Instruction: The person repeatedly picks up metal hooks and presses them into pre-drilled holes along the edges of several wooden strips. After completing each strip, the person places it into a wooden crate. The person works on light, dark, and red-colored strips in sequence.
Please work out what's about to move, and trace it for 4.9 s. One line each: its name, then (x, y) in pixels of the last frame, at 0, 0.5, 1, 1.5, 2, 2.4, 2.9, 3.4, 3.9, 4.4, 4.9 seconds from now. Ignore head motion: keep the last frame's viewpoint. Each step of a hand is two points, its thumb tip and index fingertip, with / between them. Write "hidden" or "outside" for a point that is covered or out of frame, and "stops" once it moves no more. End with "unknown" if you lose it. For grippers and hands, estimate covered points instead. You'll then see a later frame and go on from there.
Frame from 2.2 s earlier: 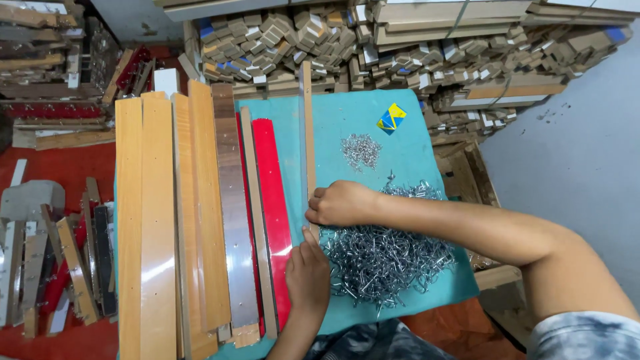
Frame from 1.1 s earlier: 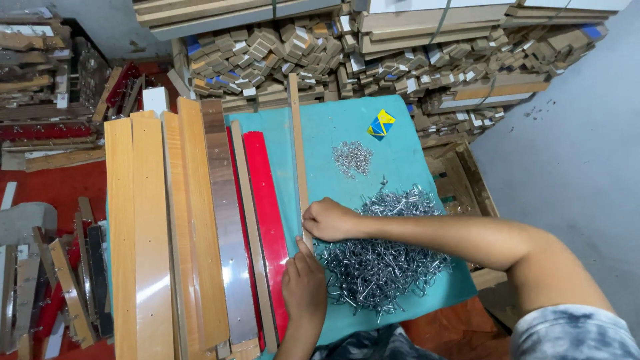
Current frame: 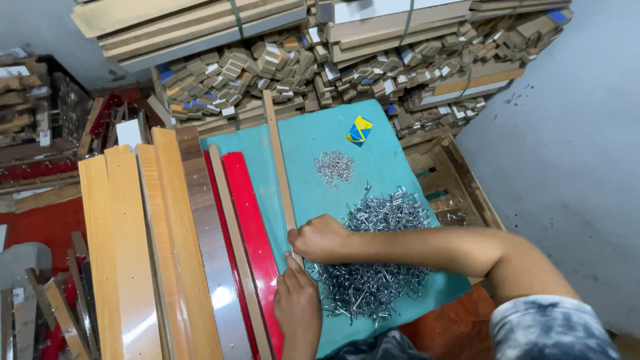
dark brown wooden strip: (282, 177) (283, 178) (279, 176) (281, 175) (281, 178) (278, 191) (276, 189) stops
metal double hook: hidden hidden hidden hidden hidden hidden hidden (336, 246) (307, 255) (296, 262) (296, 262)
left hand: (295, 268)/(286, 253) (301, 268)/(285, 254) (296, 269)/(283, 255) (300, 271)/(285, 255) (302, 272)/(283, 254) (291, 280)/(270, 247) (309, 278)/(269, 245) (307, 274)/(273, 244) (305, 275)/(273, 244) (304, 282)/(275, 246) (305, 282)/(272, 248)
right hand: (301, 244)/(302, 238) (297, 242)/(292, 241) (289, 253)/(295, 242) (289, 248)/(291, 242) (287, 253)/(295, 251) (366, 232)/(352, 224) (376, 225)/(375, 228) (328, 252)/(319, 252) (303, 254)/(302, 253) (296, 265)/(287, 265) (296, 265)/(285, 256)

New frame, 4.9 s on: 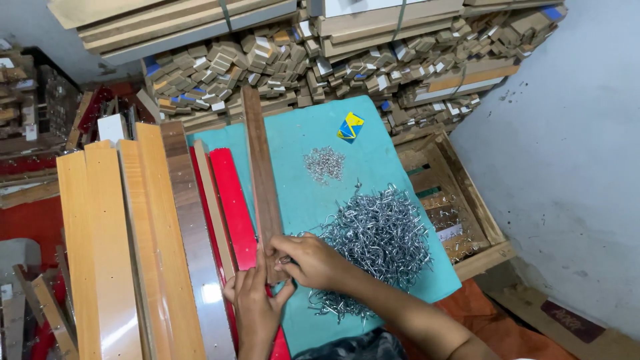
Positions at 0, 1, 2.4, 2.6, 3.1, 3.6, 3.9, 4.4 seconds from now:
dark brown wooden strip: (263, 183) (263, 192) (270, 199) stops
metal double hook: (282, 262) (291, 287) stops
metal double hook: hidden (336, 217) (284, 232) (282, 234) (276, 237) (270, 241) (281, 237) (288, 240)
left hand: (293, 281)/(259, 247) (295, 280)/(257, 243) (303, 292)/(267, 241) (306, 298)/(267, 243) (303, 295)/(265, 244) (297, 297)/(261, 243) (306, 295)/(261, 242) (309, 296)/(270, 245)
right hand: (282, 265)/(271, 256) (330, 225)/(336, 221) (290, 235)/(294, 235) (293, 233)/(285, 238) (283, 239)/(278, 244) (285, 242)/(270, 245) (285, 239)/(291, 242) (292, 240)/(290, 242)

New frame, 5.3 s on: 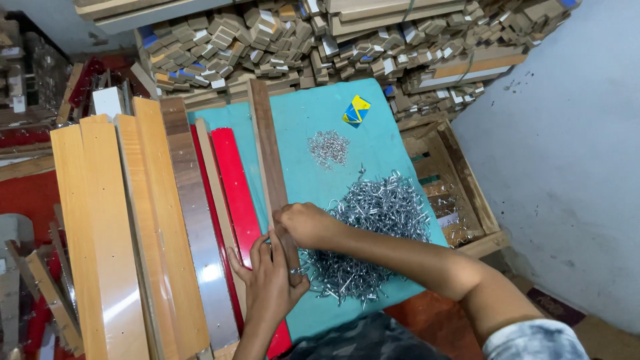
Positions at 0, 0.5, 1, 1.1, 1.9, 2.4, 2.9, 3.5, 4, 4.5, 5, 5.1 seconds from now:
dark brown wooden strip: (273, 180) (274, 185) (277, 201) stops
metal double hook: (297, 271) (297, 271) (305, 299) (306, 300) (303, 295) stops
metal double hook: (280, 225) (289, 223) (293, 248) (295, 249) (292, 242) stops
metal double hook: hidden hidden hidden hidden (301, 175) (292, 192) (293, 194) (293, 187) (292, 188) (279, 189) (277, 180) (277, 181)
left hand: (307, 277)/(271, 228) (310, 278)/(269, 229) (310, 313)/(276, 254) (316, 323)/(277, 241) (313, 295)/(288, 217) (310, 308)/(284, 221) (308, 302)/(287, 220) stops
right hand: (292, 230)/(284, 226) (304, 207)/(309, 200) (329, 209)/(327, 211) (319, 206)/(321, 209) (298, 189)/(300, 186) (291, 199)/(286, 194) (297, 193)/(293, 194) (292, 190)/(290, 192) (293, 189)/(289, 194) (282, 190)/(287, 194) (284, 193)/(275, 184) (282, 194)/(273, 184)

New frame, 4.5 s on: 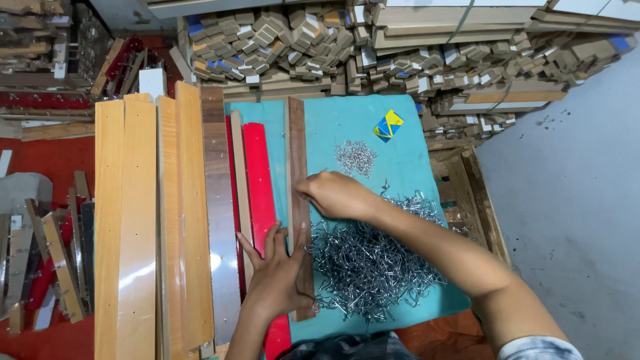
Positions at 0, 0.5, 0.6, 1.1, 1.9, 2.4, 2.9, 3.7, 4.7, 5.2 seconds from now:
metal double hook: hidden hidden hidden hidden (323, 143) (311, 145) (311, 145) (310, 145) (303, 147) (301, 156)
left hand: (314, 309)/(305, 225) (313, 307)/(306, 224) (314, 309)/(305, 224) (317, 309)/(307, 223) (332, 316)/(305, 226) (330, 313)/(307, 227) (331, 311)/(307, 226) (324, 308)/(306, 226) (322, 307)/(305, 224) (328, 323)/(306, 228)
right hand: (306, 194)/(311, 198) (308, 197)/(300, 187) (305, 198)/(298, 187) (314, 172)/(326, 172) (311, 147)/(311, 144) (309, 143)/(309, 143) (311, 142)/(312, 145) (303, 145)/(310, 149) (295, 154)/(304, 149) (322, 227)/(328, 224)

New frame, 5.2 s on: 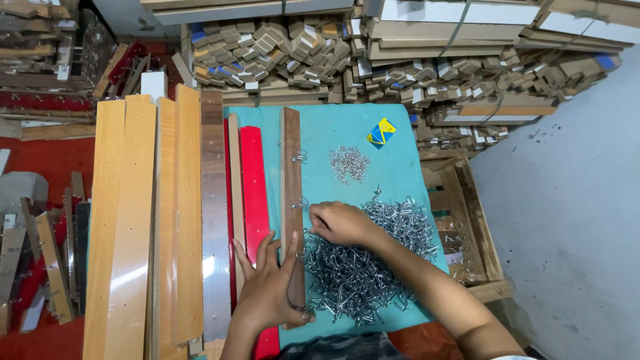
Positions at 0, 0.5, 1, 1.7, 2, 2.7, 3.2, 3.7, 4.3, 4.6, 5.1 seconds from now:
dark brown wooden strip: (292, 216) (290, 225) (291, 224) (290, 224) (288, 225) (291, 226) (304, 215) (381, 223) (460, 317) (487, 328) (507, 250)
metal double hook: (304, 315) (304, 315) (304, 315) (304, 315) (304, 315) (304, 315) (307, 348) (336, 342) (438, 348) (465, 349) (519, 261)
metal double hook: (300, 256) (300, 256) (300, 256) (300, 256) (300, 256) (300, 256) (310, 277) (413, 292) outside (545, 359) (556, 253)
metal double hook: (301, 204) (301, 204) (301, 204) (301, 204) (301, 204) (301, 204) (315, 209) (451, 238) (560, 353) outside (561, 252)
metal double hook: (300, 157) (300, 157) (300, 157) (300, 157) (300, 157) (300, 157) (316, 149) (459, 183) (549, 317) (574, 342) (543, 247)
metal double hook: hidden (331, 178) (307, 128) (294, 119) (283, 119) (291, 123) (322, 103) (501, 150) (590, 309) (599, 343) (574, 239)
left hand: (316, 327)/(296, 232) (313, 333)/(293, 242) (313, 334)/(292, 242) (320, 335)/(292, 243) (313, 335)/(291, 244) (314, 334)/(295, 245) (319, 332)/(288, 243) (297, 346)/(271, 231) (382, 339)/(380, 309) (463, 352)/(459, 330) (532, 261)/(523, 241)
right hand: (313, 232)/(318, 228) (331, 174)/(322, 184) (300, 127)/(302, 125) (293, 121)/(297, 123) (294, 120)/(290, 121) (286, 100)/(290, 108) (318, 87)/(317, 96) (515, 136)/(505, 136) (593, 296)/(567, 280) (586, 326)/(560, 313) (570, 246)/(530, 242)

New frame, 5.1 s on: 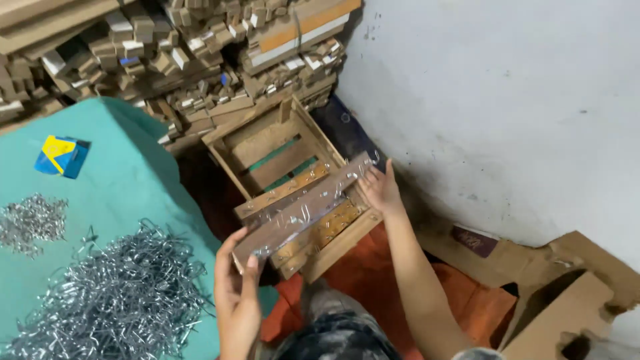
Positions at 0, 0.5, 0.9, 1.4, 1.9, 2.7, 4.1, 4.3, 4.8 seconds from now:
dark brown wooden strip: (303, 212) (272, 155) (263, 161) (273, 177) (277, 181) (277, 181) (277, 185) (275, 180) (275, 180)
metal double hook: (258, 253) (242, 207) (233, 181) (239, 194) (243, 200) (243, 199) (242, 202) (240, 195) hidden
metal double hook: (284, 226) (269, 155) (254, 161) (262, 177) (266, 182) (266, 182) (264, 188) (263, 181) hidden
metal double hook: (304, 214) (282, 138) (272, 147) (284, 165) (287, 169) (286, 170) (287, 176) (285, 170) hidden
metal double hook: (337, 190) (291, 121) (284, 136) (300, 154) (304, 154) (303, 155) (305, 163) (304, 159) hidden
metal double hook: (369, 161) (298, 108) (295, 127) (313, 143) (315, 145) (315, 145) (317, 155) (315, 152) hidden
left hand: (250, 258)/(244, 231) (250, 184)/(236, 170) (228, 181)/(221, 173) (236, 194)/(231, 185) (241, 202)/(238, 190) (241, 203)/(239, 190) (237, 206)/(217, 196) (270, 207)/(252, 201) (271, 279)/(289, 257)
right hand: (391, 159)/(369, 167) (290, 184)/(285, 174) (285, 192)/(279, 180) (289, 193)/(279, 181) (293, 190)/(282, 178) (295, 190)/(281, 185) (292, 199)/(287, 184) (297, 204)/(291, 192) (280, 211)/(267, 208)

